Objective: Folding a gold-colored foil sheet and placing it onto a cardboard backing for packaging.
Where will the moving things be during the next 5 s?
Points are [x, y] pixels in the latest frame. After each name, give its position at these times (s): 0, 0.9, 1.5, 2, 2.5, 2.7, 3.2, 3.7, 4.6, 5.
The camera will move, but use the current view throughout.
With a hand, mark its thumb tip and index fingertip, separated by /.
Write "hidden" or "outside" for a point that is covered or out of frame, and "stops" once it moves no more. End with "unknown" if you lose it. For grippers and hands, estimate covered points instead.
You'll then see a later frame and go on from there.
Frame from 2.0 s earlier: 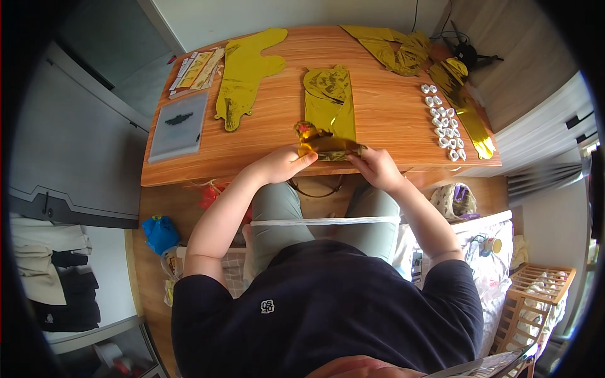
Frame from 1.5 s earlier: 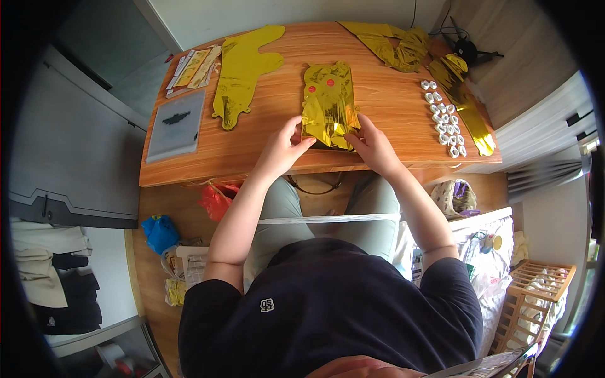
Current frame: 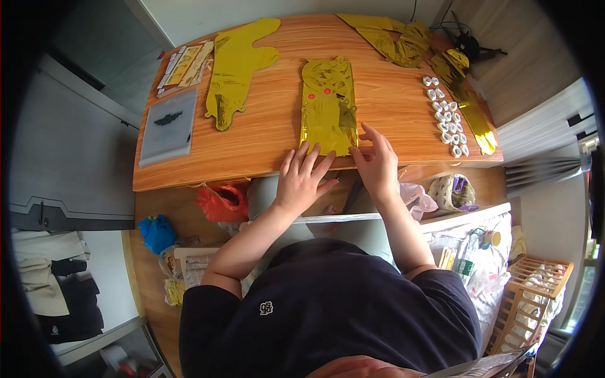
gold foil balloon sheet: [328, 108] [326, 113] [334, 131] [330, 134] [332, 138] [335, 136] [335, 119] stops
right hand: [355, 149]/[363, 125] [358, 166]/[357, 158] [368, 166]/[357, 148] [361, 169]/[350, 147] [361, 167]/[351, 155] [363, 163]/[355, 148] [357, 137]/[373, 106] [357, 135]/[375, 103] [355, 133]/[371, 103] [352, 166]/[353, 148]

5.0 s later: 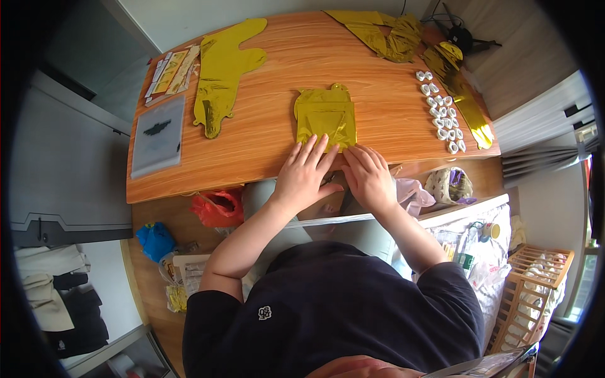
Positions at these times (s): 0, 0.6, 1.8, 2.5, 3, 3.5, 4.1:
gold foil balloon sheet: [325, 118] [325, 119] [327, 121] [323, 121] [320, 120] [321, 138] [316, 147]
left hand: [337, 186]/[337, 145] [337, 184]/[333, 140] [344, 144]/[345, 111] [303, 108]/[301, 85] [306, 158]/[315, 113] [303, 191]/[320, 133] [301, 135]/[284, 103]
right hand: [346, 168]/[346, 149] [352, 167]/[349, 152] [368, 164]/[360, 149] [351, 139]/[348, 135] [322, 130]/[336, 102] [327, 147]/[334, 113] [341, 149]/[348, 117]

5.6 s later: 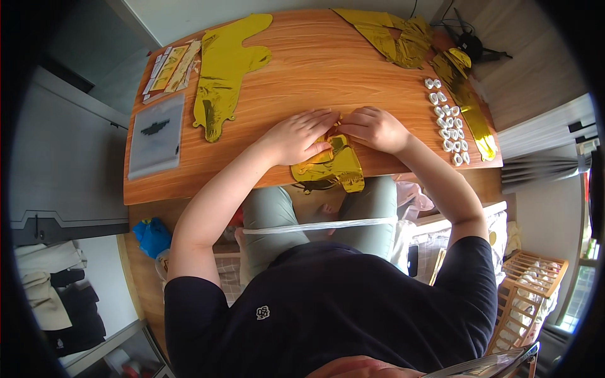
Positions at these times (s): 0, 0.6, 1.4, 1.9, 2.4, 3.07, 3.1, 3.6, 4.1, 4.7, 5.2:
left hand: [329, 145]/[333, 114] [331, 146]/[337, 117] [327, 142]/[336, 118] [329, 144]/[337, 119] [327, 142]/[336, 117] [327, 131]/[338, 112] stops

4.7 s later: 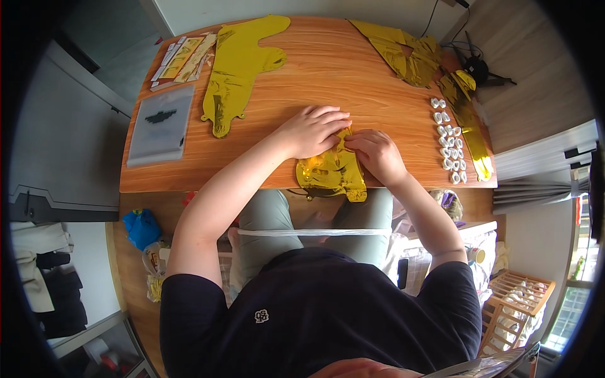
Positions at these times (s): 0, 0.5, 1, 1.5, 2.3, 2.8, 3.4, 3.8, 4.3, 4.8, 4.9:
left hand: [335, 140]/[348, 121] [336, 143]/[350, 121] [336, 145]/[350, 125] [337, 153]/[351, 121] [337, 164]/[351, 132] [336, 166]/[351, 133] [327, 149]/[350, 130] [333, 136]/[350, 123] [317, 145]/[336, 136] [326, 168]/[341, 144] [327, 165]/[338, 140]
right hand: [358, 149]/[351, 143] [357, 149]/[351, 142] [361, 158]/[349, 146] [360, 162]/[349, 152] [361, 171]/[352, 159] [360, 180]/[351, 169] [350, 153]/[350, 147] [331, 146]/[333, 138] [338, 172]/[338, 160] [340, 169]/[341, 163] [344, 174]/[344, 166]

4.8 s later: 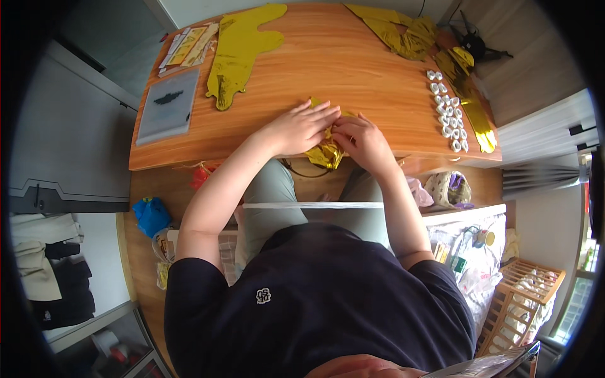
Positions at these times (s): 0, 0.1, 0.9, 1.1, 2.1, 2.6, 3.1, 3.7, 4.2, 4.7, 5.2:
gold foil balloon sheet: [326, 142] [330, 137] [334, 128] [335, 131] [336, 133] [335, 132] [335, 130] [332, 130] [327, 130] stops
right hand: [337, 136]/[338, 131] [341, 141]/[341, 133] [345, 150]/[354, 147] [349, 158]/[355, 148] [353, 168]/[358, 150] [351, 168]/[347, 157] [354, 154]/[350, 142] [347, 147]/[340, 137] [341, 147]/[338, 139] [339, 138]/[340, 130] [343, 131]/[336, 120]

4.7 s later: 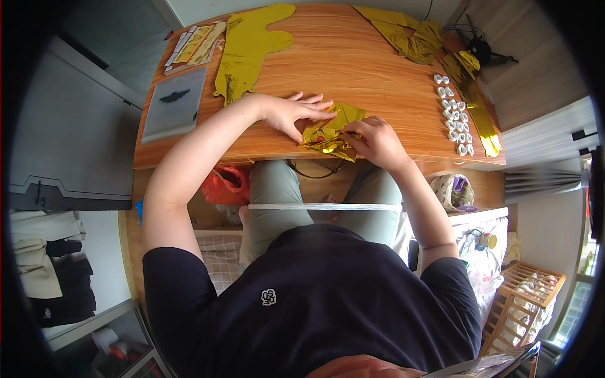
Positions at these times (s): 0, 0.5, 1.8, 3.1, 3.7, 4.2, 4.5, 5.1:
left hand: [296, 143]/[335, 116] [294, 145]/[335, 118] [321, 163]/[329, 122] [321, 160]/[319, 125] [335, 118]/[348, 100] [335, 129]/[350, 111] [337, 120]/[350, 98] [334, 97]/[328, 106]
right hand: [348, 139]/[349, 132] [351, 132]/[344, 121] [350, 151]/[345, 139] [346, 156]/[344, 141] [346, 145]/[344, 135] [350, 136]/[347, 127] [350, 126]/[353, 110] [354, 123]/[352, 114]

